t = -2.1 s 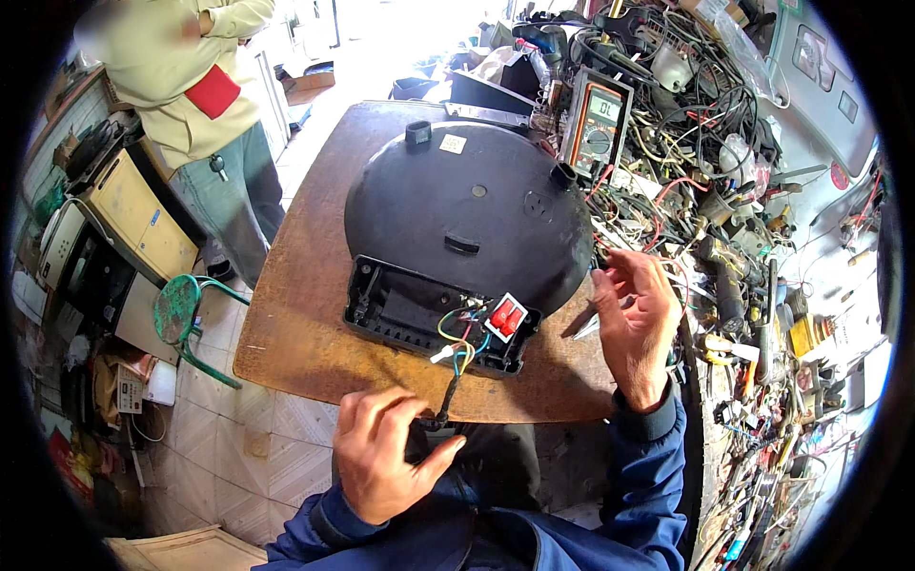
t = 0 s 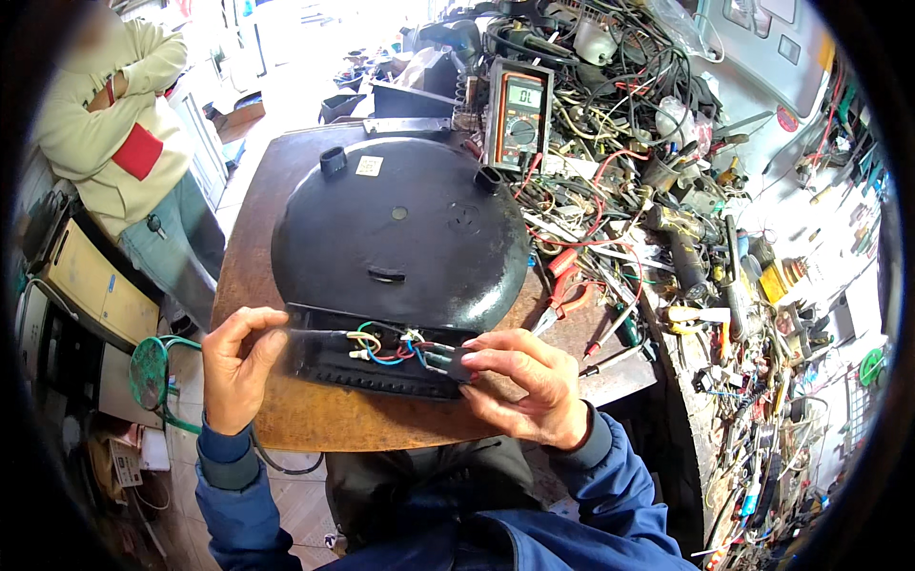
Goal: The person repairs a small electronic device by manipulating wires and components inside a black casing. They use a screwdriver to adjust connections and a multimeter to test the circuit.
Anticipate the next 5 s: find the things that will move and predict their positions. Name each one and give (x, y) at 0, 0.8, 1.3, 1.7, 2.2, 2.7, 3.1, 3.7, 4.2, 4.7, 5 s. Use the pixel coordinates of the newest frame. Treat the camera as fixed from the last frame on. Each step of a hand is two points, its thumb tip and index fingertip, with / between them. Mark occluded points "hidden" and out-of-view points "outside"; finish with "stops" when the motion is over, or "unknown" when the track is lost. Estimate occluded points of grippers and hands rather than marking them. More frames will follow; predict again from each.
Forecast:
black power cord with coloured wire ends: (297, 333) (296, 335) (299, 342) (295, 343) (296, 338) (297, 340) (295, 344) (290, 335) (285, 325) (279, 353) (280, 386)
red rocker switch: (463, 364) (467, 362) (463, 363) (457, 362) (444, 363) (444, 363) (444, 363) (444, 363) (471, 351) (469, 360) (468, 363)
left hand: (280, 332)/(278, 321) (282, 338)/(282, 321) (284, 343)/(282, 328) (280, 343)/(280, 327) (279, 339)/(278, 326) (286, 338)/(286, 327) (286, 343)/(283, 331) (276, 344)/(276, 326) (272, 328)/(262, 309) (278, 356)/(266, 338) (281, 400)/(264, 358)
right hand: (467, 386)/(469, 357) (472, 389)/(472, 358) (472, 393)/(467, 367) (464, 396)/(464, 362) (551, 297)/(555, 286) (535, 255)/(545, 238) (505, 137)/(518, 114) (444, 414)/(470, 320) (468, 377)/(475, 328) (461, 389)/(473, 335) (463, 390)/(476, 339)

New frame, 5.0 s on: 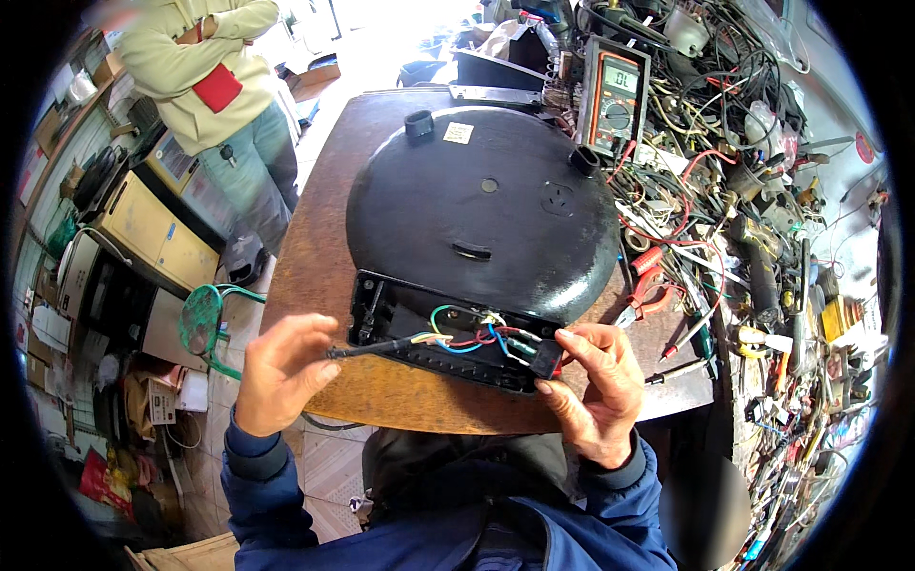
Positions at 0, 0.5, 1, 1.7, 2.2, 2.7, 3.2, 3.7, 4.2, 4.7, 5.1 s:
black power cord with coloured wire ends: (340, 353) (319, 373) (332, 296) (438, 338) (439, 339) (432, 335) (443, 340) (453, 355) (422, 324) (400, 354) (399, 344)
red rocker switch: (548, 358) (548, 359) (547, 359) (540, 357) (525, 358) (516, 355) (515, 354) (535, 364) (528, 355) (534, 358) (541, 359)
left hand: (339, 367)/(327, 322) (285, 392)/(280, 374) (308, 291)/(292, 285) (474, 398)/(492, 312) (493, 369)/(530, 329) (490, 366)/(517, 324) (488, 364)/(530, 325) (502, 363)/(534, 330) (475, 364)/(501, 306) (432, 360)/(439, 335) (430, 354)/(432, 332)
right hand: (535, 384)/(559, 334) (542, 383)/(566, 336) (533, 383)/(562, 335) (524, 380)/(564, 337) (532, 382)/(558, 346) (536, 376)/(548, 349) (535, 378)/(545, 350) (527, 395)/(555, 351) (520, 388)/(543, 362) (529, 383)/(543, 373) (536, 378)/(546, 371)

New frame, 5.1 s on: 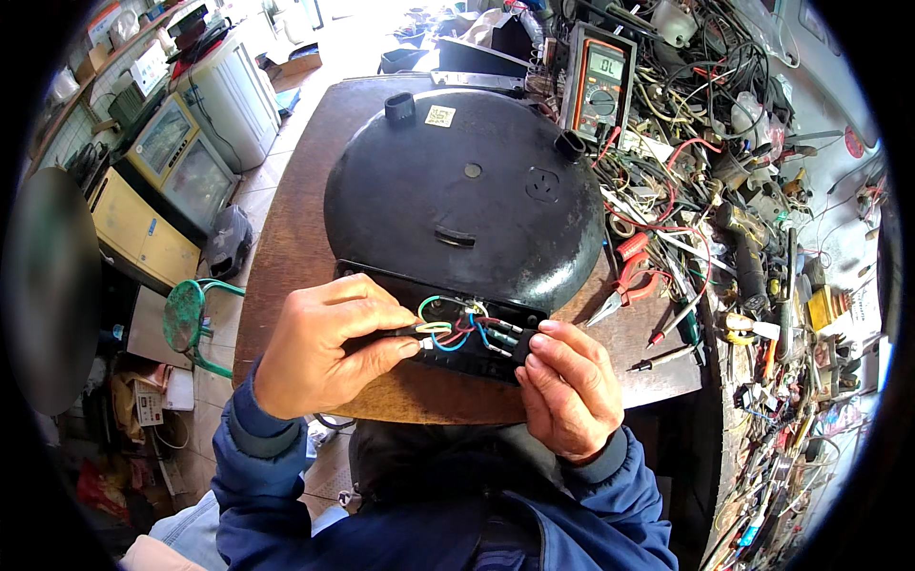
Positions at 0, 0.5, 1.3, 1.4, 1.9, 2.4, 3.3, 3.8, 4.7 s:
black power cord with coloured wire ends: (379, 335) (383, 336) (387, 352) (384, 346) (324, 352) (348, 297) (311, 315) (323, 334) (323, 334)
red rocker switch: (525, 347) (527, 351) (530, 365) (526, 358) (532, 332) (532, 331) (529, 343) (529, 343) (548, 335)
left hand: (411, 344)/(412, 321) (414, 346)/(413, 326) (416, 360)/(405, 335) (411, 353)/(405, 331) (323, 369)/(317, 340) (330, 309)/(334, 288) (297, 364)/(279, 323) (366, 432)/(344, 418) (472, 396)/(475, 372)
right hand: (521, 367)/(531, 359) (521, 376)/(531, 364) (506, 402)/(528, 362) (505, 396)/(526, 361) (519, 372)/(533, 339) (521, 372)/(536, 341) (646, 368)/(656, 382) (603, 388)/(615, 396) (531, 370)/(570, 314)

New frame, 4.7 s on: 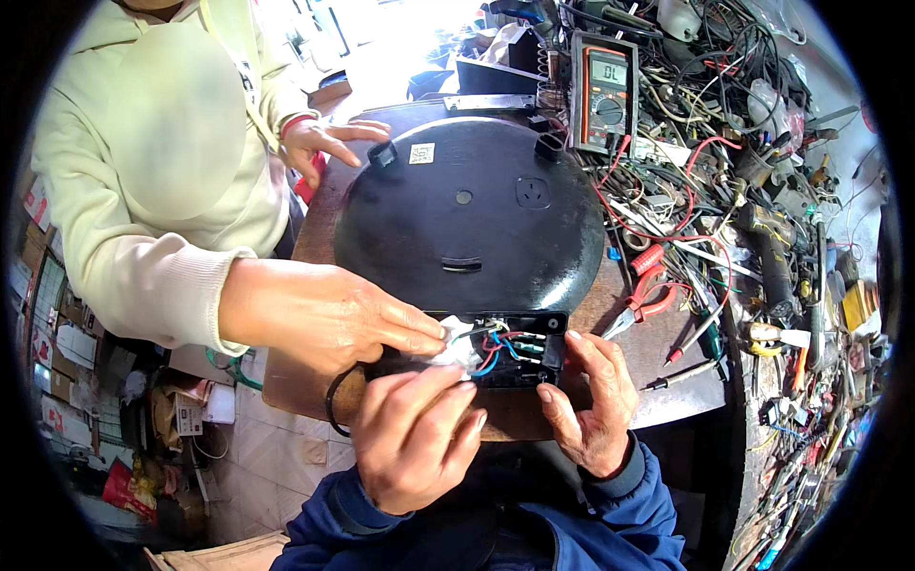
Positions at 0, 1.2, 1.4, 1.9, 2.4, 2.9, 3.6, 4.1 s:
black power cord with coloured wire ends: (343, 375) (511, 466) (466, 452) (423, 433) (409, 424) (392, 409) (391, 411) (379, 416)
left hand: (470, 411)/(467, 387) (489, 498)/(491, 474) (454, 476)/(447, 456) (419, 453)/(408, 435) (407, 439)/(397, 427) (389, 422)/(381, 410) (389, 424)/(382, 414) (395, 419)/(384, 410)
right hand: (535, 387)/(570, 332) (550, 380)/(571, 339) (547, 381)/(569, 340) (548, 380)/(569, 342) (546, 384)/(567, 347) (551, 380)/(570, 348) (542, 391)/(563, 358) (536, 394)/(561, 353)

